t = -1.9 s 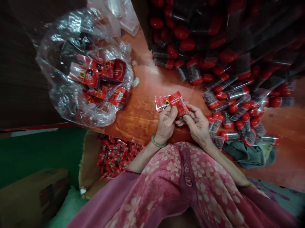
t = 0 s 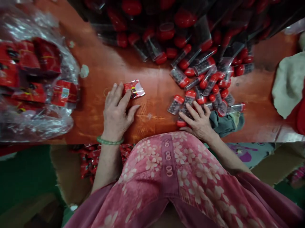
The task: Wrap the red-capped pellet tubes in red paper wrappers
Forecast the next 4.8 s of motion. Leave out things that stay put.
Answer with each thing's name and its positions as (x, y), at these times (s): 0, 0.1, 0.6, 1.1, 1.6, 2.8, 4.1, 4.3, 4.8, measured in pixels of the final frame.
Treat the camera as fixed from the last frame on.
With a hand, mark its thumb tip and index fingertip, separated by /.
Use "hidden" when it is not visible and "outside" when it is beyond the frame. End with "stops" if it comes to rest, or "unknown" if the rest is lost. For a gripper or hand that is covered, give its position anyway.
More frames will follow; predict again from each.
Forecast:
red-capped pellet tube: hidden hidden hidden hidden hidden (162, 101) (160, 113) stops
red printed wrapper: (133, 89) (133, 89) (130, 87) (131, 87) (130, 87) (144, 111) (148, 118) (149, 119) (150, 119)
left hand: (140, 107)/(132, 91) (138, 105)/(133, 92) (134, 98)/(132, 94) (131, 94)/(132, 91) (136, 93)/(135, 94) (145, 115)/(142, 115) (154, 120)/(157, 116) stops
right hand: (180, 128)/(178, 113) (176, 124)/(176, 108) (165, 112)/(169, 90) (214, 126)/(213, 120) (224, 118)/(225, 110) (160, 108)/(164, 96) (159, 116)/(155, 112) (159, 116)/(155, 113) (162, 117)/(159, 114)

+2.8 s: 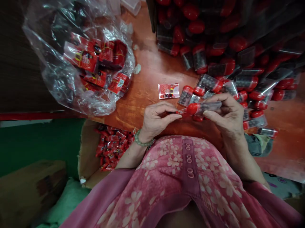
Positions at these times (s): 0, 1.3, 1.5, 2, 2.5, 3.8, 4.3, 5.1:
red-capped pellet tube: (204, 108) (194, 118) (194, 118) (193, 119) (193, 121) (191, 124) (186, 123) (189, 123)
red printed wrapper: (179, 112) (177, 119) (177, 120) (179, 121) (179, 122) (176, 128) (176, 126) (178, 124)
left hand: (183, 116)/(179, 115) (186, 122)/(188, 120) (187, 122)/(188, 120) (187, 123)/(188, 120) (186, 123)/(188, 121) (189, 123)/(185, 129) (188, 127)/(180, 133) (188, 128)/(184, 129)
right hand: (202, 113)/(206, 103) (193, 120)/(188, 115) (193, 120)/(188, 117) (193, 122)/(190, 118) (193, 122)/(189, 119) (187, 123)/(187, 121) (182, 126)/(181, 124) (188, 124)/(187, 119)

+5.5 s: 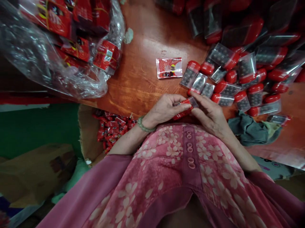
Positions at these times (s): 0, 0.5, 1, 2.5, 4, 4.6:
red-capped pellet tube: (188, 106) (182, 109) (96, 124) hidden hidden hidden
red printed wrapper: (182, 109) (180, 110) (96, 124) hidden hidden hidden
red-capped pellet tube: hidden hidden hidden (241, 53) (200, 81) (198, 85)
red printed wrapper: (169, 68) (169, 68) (169, 68) (170, 66) (174, 87) (173, 91)
left hand: (194, 107)/(190, 110) (189, 101)/(189, 106) (112, 124)/(106, 117) (172, 70)/(168, 77) (181, 90)/(176, 91) (182, 92)/(179, 94)
right hand: (189, 112)/(185, 93) (185, 107)/(179, 94) (177, 80)/(172, 72) (243, 51)/(248, 43) (201, 83)/(195, 78) (198, 87)/(193, 84)

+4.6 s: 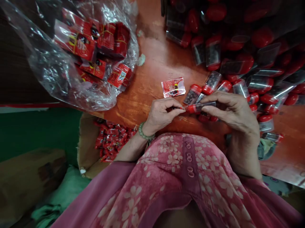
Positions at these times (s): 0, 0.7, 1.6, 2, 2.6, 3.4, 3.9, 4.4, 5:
red-capped pellet tube: (201, 107) (198, 107) (198, 112) (196, 108) (188, 95) (189, 92) (186, 92) (187, 89) (183, 90)
red printed wrapper: (178, 109) (178, 110) (184, 111) (180, 107) (167, 87) (172, 81) (167, 79) (172, 76) (168, 75)
left hand: (185, 110)/(183, 111) (190, 113)/(190, 110) (192, 112)/(191, 114) (179, 103)/(185, 97) (181, 90)/(181, 92) (184, 87)/(182, 94) (184, 82)/(186, 85) (181, 82)/(183, 94) (180, 80)/(182, 84)
right hand: (201, 108)/(196, 105) (197, 109)/(194, 105) (195, 116)/(185, 108) (195, 111)/(189, 103) (179, 103)/(186, 87) (182, 98)/(184, 83) (181, 97)/(181, 86) (185, 93)/(186, 82) unknown

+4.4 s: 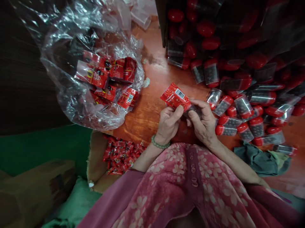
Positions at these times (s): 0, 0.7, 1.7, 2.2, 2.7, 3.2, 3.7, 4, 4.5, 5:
red-capped pellet tube: (191, 109) (187, 110) (187, 105) (188, 110) (176, 122) hidden hidden hidden hidden hidden
red printed wrapper: (175, 98) (172, 98) (181, 96) (184, 106) (174, 120) hidden hidden hidden hidden hidden
red-capped pellet tube: (195, 111) (195, 111) (195, 111) (195, 111) (195, 111) (195, 111) (195, 111) (194, 114) (195, 117) (208, 109)
left hand: (184, 106)/(187, 112) (183, 103)/(186, 103) (184, 100)/(188, 105) (190, 112)/(192, 118) (179, 130)/(183, 127) (118, 158)/(113, 150) (179, 113)/(183, 104) (176, 110)/(181, 106) (177, 107)/(178, 104) (179, 110)/(177, 112)

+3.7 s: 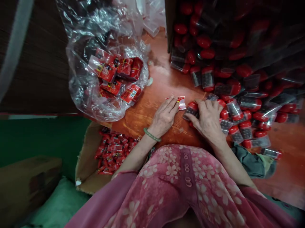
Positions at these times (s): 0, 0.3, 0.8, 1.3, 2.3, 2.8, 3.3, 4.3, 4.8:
red-capped pellet tube: (191, 111) (190, 112) (191, 114) (204, 107) (194, 122) (193, 124) (194, 122) (194, 123) (196, 112)
red printed wrapper: (177, 103) (173, 101) (175, 100) (175, 102) (183, 123) (178, 123) (179, 122) (183, 122) (185, 106)
left hand: (176, 112)/(181, 104) (174, 109)/(178, 105) (175, 105)/(176, 103) (176, 108)/(175, 110) (184, 123)/(183, 124) (186, 126)/(184, 126) (188, 128)/(186, 122) (191, 127)/(190, 125) (189, 115)/(188, 118)
right hand: (185, 114)/(194, 102) (186, 116)/(183, 108) (187, 120)/(185, 108) (200, 113)/(199, 103) (193, 127)/(186, 121) (192, 126)/(184, 124) (190, 126)/(184, 124) (190, 129)/(188, 123) (197, 111)/(194, 105)

